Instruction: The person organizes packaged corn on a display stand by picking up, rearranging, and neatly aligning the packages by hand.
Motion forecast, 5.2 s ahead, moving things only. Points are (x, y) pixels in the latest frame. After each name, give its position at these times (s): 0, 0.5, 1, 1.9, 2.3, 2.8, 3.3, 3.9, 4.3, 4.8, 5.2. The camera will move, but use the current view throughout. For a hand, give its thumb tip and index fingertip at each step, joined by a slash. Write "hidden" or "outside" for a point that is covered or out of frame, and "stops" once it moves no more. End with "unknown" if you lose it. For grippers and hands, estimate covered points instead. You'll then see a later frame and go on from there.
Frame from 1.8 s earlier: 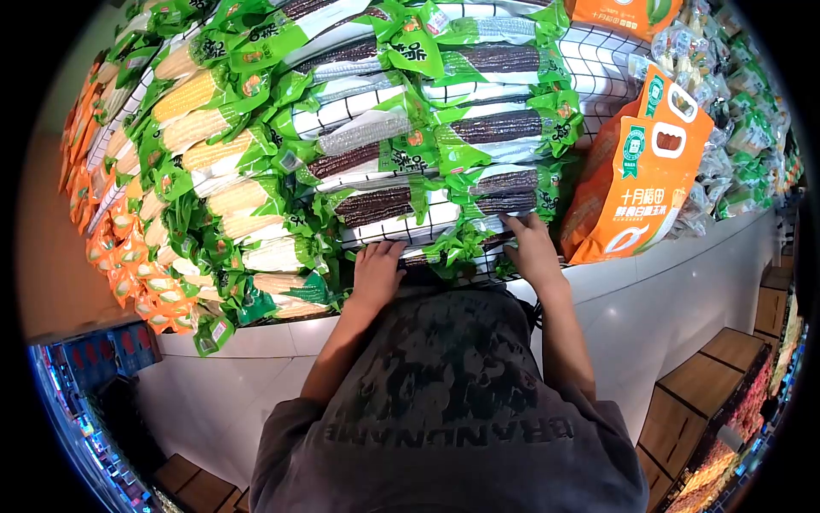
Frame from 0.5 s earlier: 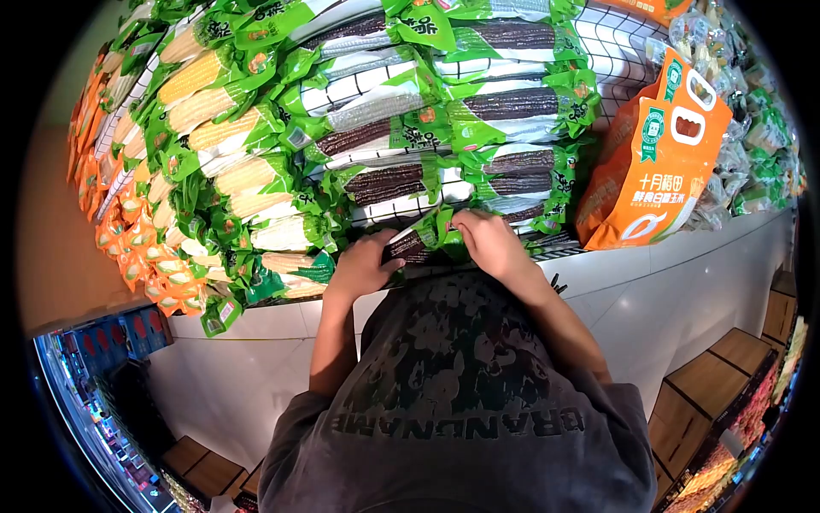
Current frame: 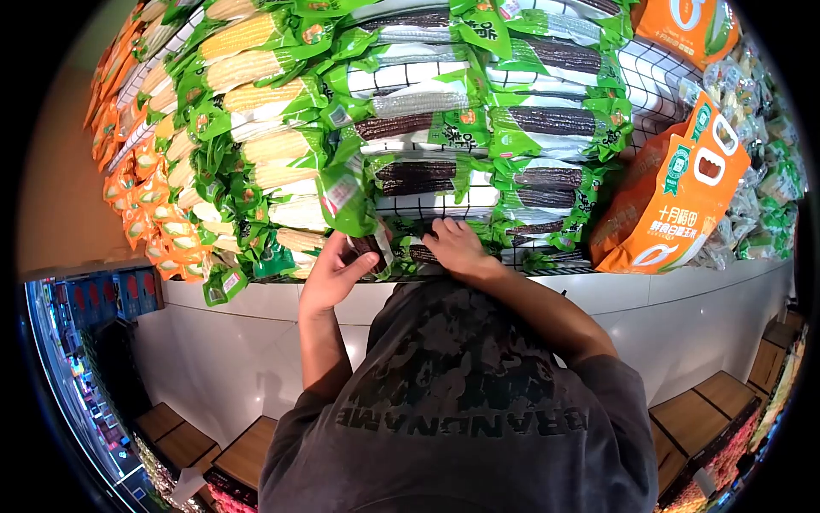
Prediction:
purple corn in green wrapper: (356, 221) (340, 219) (345, 211) (353, 215) (350, 216) (326, 231) (361, 181) (372, 170) (375, 176) (381, 182) (381, 175)
purple corn in green wrapper: (433, 244) (434, 244) (435, 230) (435, 231) (434, 226) (409, 162) (394, 138) (400, 130) (406, 134) (414, 144) (411, 134)
left hand: (378, 258)/(377, 227) (362, 252)/(361, 219) (367, 245)/(365, 217) (374, 250)/(370, 215) (373, 251)/(371, 222) (364, 269)/(372, 234) (396, 199)/(385, 169) (404, 189)/(392, 159) (405, 195)/(396, 169) (411, 205)/(404, 180) (411, 197)/(402, 172)
right hand: (438, 251)/(428, 239) (446, 256)/(434, 242) (448, 234)/(446, 224) (455, 225)/(455, 224) (454, 221)/(445, 215) (459, 144)/(457, 147) (415, 116)/(411, 114) (422, 146)/(415, 127) (434, 153)/(425, 139) (447, 166)/(439, 150) (451, 152)/(438, 138)

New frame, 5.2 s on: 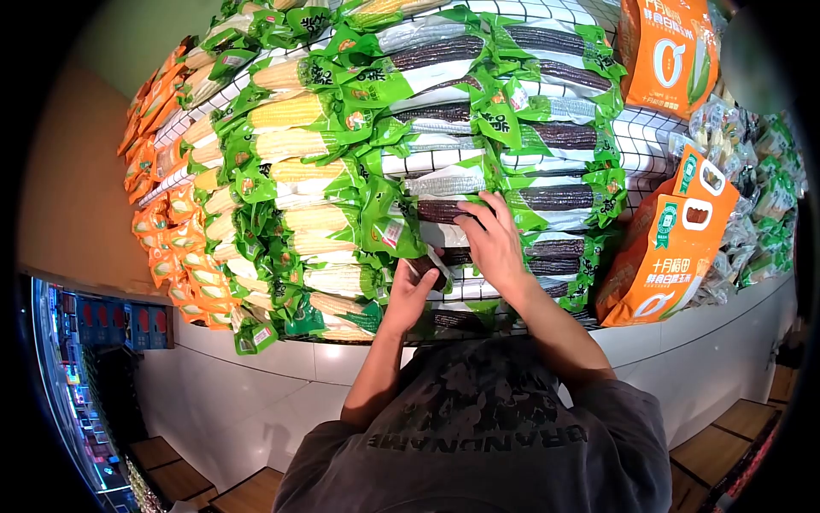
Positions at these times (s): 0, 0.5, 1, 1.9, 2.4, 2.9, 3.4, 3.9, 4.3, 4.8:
purple corn in green wrapper: (410, 250) (419, 253) (431, 278) (553, 266) (562, 166) (554, 168) (556, 170) (563, 169) stops
left hand: (436, 270)/(428, 248) (442, 276)/(437, 253) (441, 305)/(435, 279) (528, 312)/(540, 283) (484, 278)/(468, 241) (483, 277)/(469, 232) (482, 277)/(470, 233) (464, 298)/(469, 288) (453, 331)/(462, 298) (443, 324)/(447, 292)
right hand: (470, 231)/(460, 219) (472, 242)/(461, 231) (474, 281)/(471, 266) (549, 306)/(573, 273) (600, 179)/(584, 158) (579, 186)/(572, 164) (579, 190)/(575, 166) (571, 241)/(572, 227) (561, 273)/(561, 262) (571, 288)/(570, 280)

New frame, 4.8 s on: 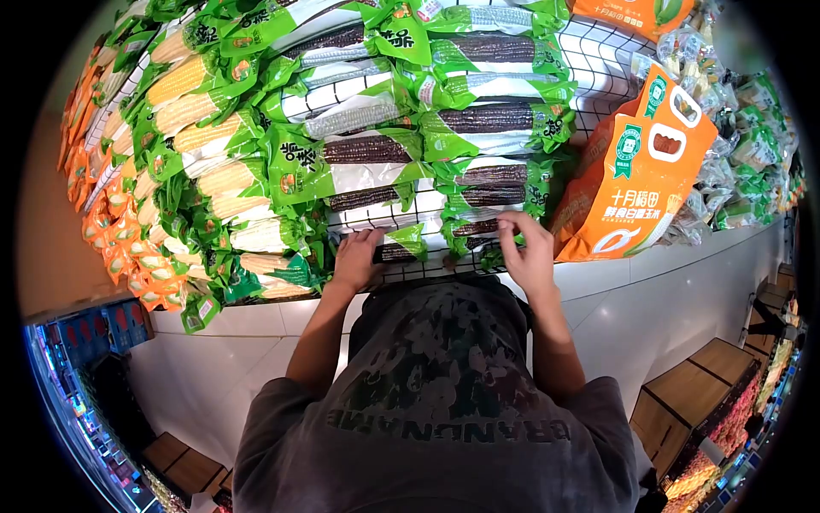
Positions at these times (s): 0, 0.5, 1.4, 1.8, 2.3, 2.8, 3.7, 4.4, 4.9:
purple corn in green wrapper: (392, 251) (385, 248) (376, 252) (382, 256) (390, 260) (397, 264) (465, 240) (484, 229) (486, 229)
purple corn in green wrapper: (479, 228) (484, 226) (474, 230) (418, 248) (412, 236) (401, 239) (376, 240) stops
left hand: (382, 267)/(381, 232) (444, 249)/(437, 220) (454, 245)/(440, 235) (391, 248)/(388, 241) (388, 269)/(381, 239) (391, 278)/(384, 250) (391, 268)/(384, 246) (466, 263)/(480, 246) (456, 255)/(477, 241)
right hand: (512, 222)/(511, 213) (520, 250)/(517, 242) (508, 263)/(502, 249) (438, 280)/(423, 238) (431, 253)/(420, 226) (416, 251)/(406, 232) (440, 251)/(436, 244) (512, 253)/(502, 243) (510, 266)/(496, 246)

